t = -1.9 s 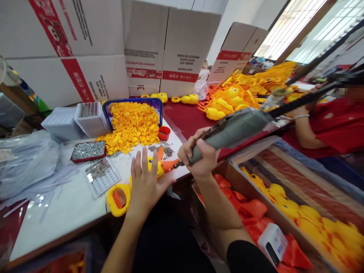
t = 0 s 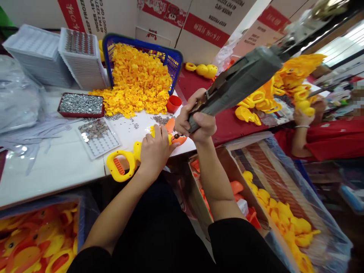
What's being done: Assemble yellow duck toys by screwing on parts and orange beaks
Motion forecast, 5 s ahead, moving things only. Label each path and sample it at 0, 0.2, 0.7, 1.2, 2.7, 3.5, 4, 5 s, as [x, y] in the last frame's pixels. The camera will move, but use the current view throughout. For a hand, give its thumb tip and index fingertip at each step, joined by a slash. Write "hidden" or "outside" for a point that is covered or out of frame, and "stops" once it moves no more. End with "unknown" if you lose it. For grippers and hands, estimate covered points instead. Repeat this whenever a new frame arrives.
grey electric screwdriver: [233, 87] [230, 88] [239, 89] [299, 97] [286, 125] [287, 121] [359, 120] [358, 158]
yellow duck toy with orange beak: [141, 150] [140, 150] [141, 147] [149, 143] stops
small metal screw: hidden hidden hidden hidden hidden [130, 121] [173, 159] [186, 181]
left hand: [176, 141]/[162, 126] [176, 142]/[162, 127] [177, 140]/[162, 124] [129, 128]/[130, 127] [136, 128]/[131, 130] [131, 125]/[131, 128] [174, 160]/[170, 157] [187, 176]/[167, 172]
right hand: [196, 112]/[191, 109] [193, 114]/[188, 110] [208, 101]/[200, 103] [258, 99]/[245, 105] [241, 127]/[234, 125] [244, 124]/[234, 123] [290, 124]/[270, 121] [347, 156]/[307, 150]

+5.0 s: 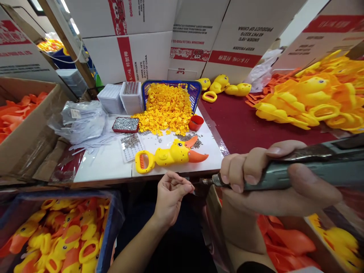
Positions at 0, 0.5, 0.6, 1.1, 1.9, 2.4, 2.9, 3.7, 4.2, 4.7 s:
grey electric screwdriver: [310, 163] [331, 168] [339, 166] [299, 158] [256, 91] [236, 96] [241, 98] [232, 101] [225, 101] [314, 110]
yellow duck toy with orange beak: [168, 156] [168, 156] [168, 156] [168, 156] [168, 155] [170, 156] [169, 157] [170, 157] [168, 156] [173, 179]
small metal screw: [193, 191] [194, 190] [194, 190] [191, 181] hidden hidden hidden hidden hidden hidden
left hand: [192, 185]/[178, 181] [191, 186]/[179, 185] [191, 186]/[181, 185] [187, 178]/[180, 180] [188, 153]/[184, 143] [189, 154]/[184, 144] [190, 155]/[184, 145] [190, 155]/[184, 145] [189, 155]/[184, 144] [179, 195]/[170, 167]
right hand: [295, 161]/[274, 158] [293, 165]/[272, 160] [284, 162]/[268, 159] [260, 155]/[252, 155] [215, 99]/[211, 109] [200, 104]/[203, 114] [203, 105]/[206, 114] [194, 113]/[199, 118] [196, 115]/[196, 115] [272, 122]/[303, 114]

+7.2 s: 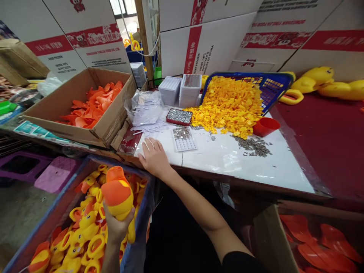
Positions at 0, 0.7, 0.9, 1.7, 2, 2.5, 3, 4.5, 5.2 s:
yellow duck toy with orange beak: [119, 200] [149, 196] [150, 194] [186, 174] [201, 175] [207, 171] [206, 170] [205, 173] [204, 169]
white plastic strip: hidden [154, 159] [159, 158] [211, 162] [257, 131] [233, 150] [217, 158] [208, 166] [193, 161]
left hand: [135, 204]/[116, 194] [155, 199]/[143, 186] [158, 198]/[144, 184] [194, 179]/[176, 153] [209, 175]/[188, 151] [216, 171]/[193, 148] [217, 172]/[193, 149] [218, 173]/[196, 150] [209, 174]/[189, 149]
right hand: [140, 157]/[141, 149] [167, 165]/[157, 165] [170, 165]/[162, 159] [230, 146]/[227, 146] [248, 148]/[248, 146] [231, 150]/[229, 151] [217, 156]/[217, 159] [210, 160]/[211, 164] [207, 158]/[216, 143]

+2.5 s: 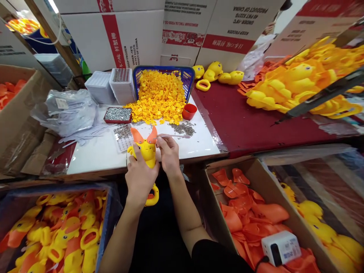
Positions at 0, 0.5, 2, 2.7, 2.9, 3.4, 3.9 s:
white plastic strip: [159, 136] [148, 148] [145, 156] [131, 157] [138, 153] [140, 165] [139, 168]
left hand: [156, 158]/[132, 143] [157, 159]/[133, 144] [158, 160]/[136, 145] [151, 163]/[127, 145] [152, 173]/[142, 153] [139, 148]/[136, 155] [139, 149]/[134, 160]
right hand: [157, 137]/[158, 138] [147, 146]/[149, 148] [144, 151]/[147, 154] [139, 150]/[150, 133] [152, 145]/[159, 129] [152, 154]/[155, 133] [152, 155]/[155, 131]

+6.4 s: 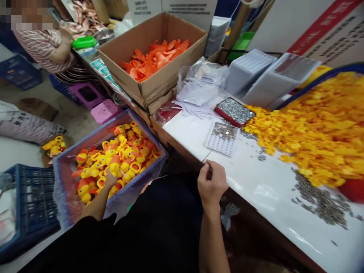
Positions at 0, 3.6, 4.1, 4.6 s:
yellow duck toy without beak: hidden outside hidden [175, 186]
right hand: [207, 165]/[204, 160] outside [349, 229]/[326, 193] [225, 170]/[219, 172]

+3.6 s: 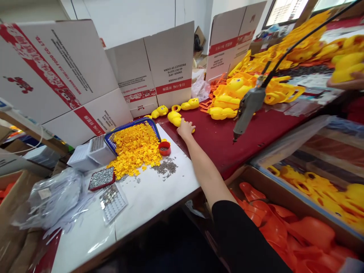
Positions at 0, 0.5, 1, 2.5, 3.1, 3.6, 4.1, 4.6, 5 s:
yellow duck toy without beak: [179, 121] [140, 178] outside outside outside outside outside outside [101, 266]
silver button battery: hidden hidden hidden [108, 196] outside outside outside outside [145, 220]
right hand: [178, 126]/[182, 118] [137, 202]/[131, 191] [119, 228]/[122, 231] [114, 194]/[113, 199] [119, 272]/outside outside outside outside [144, 220]/[145, 217]

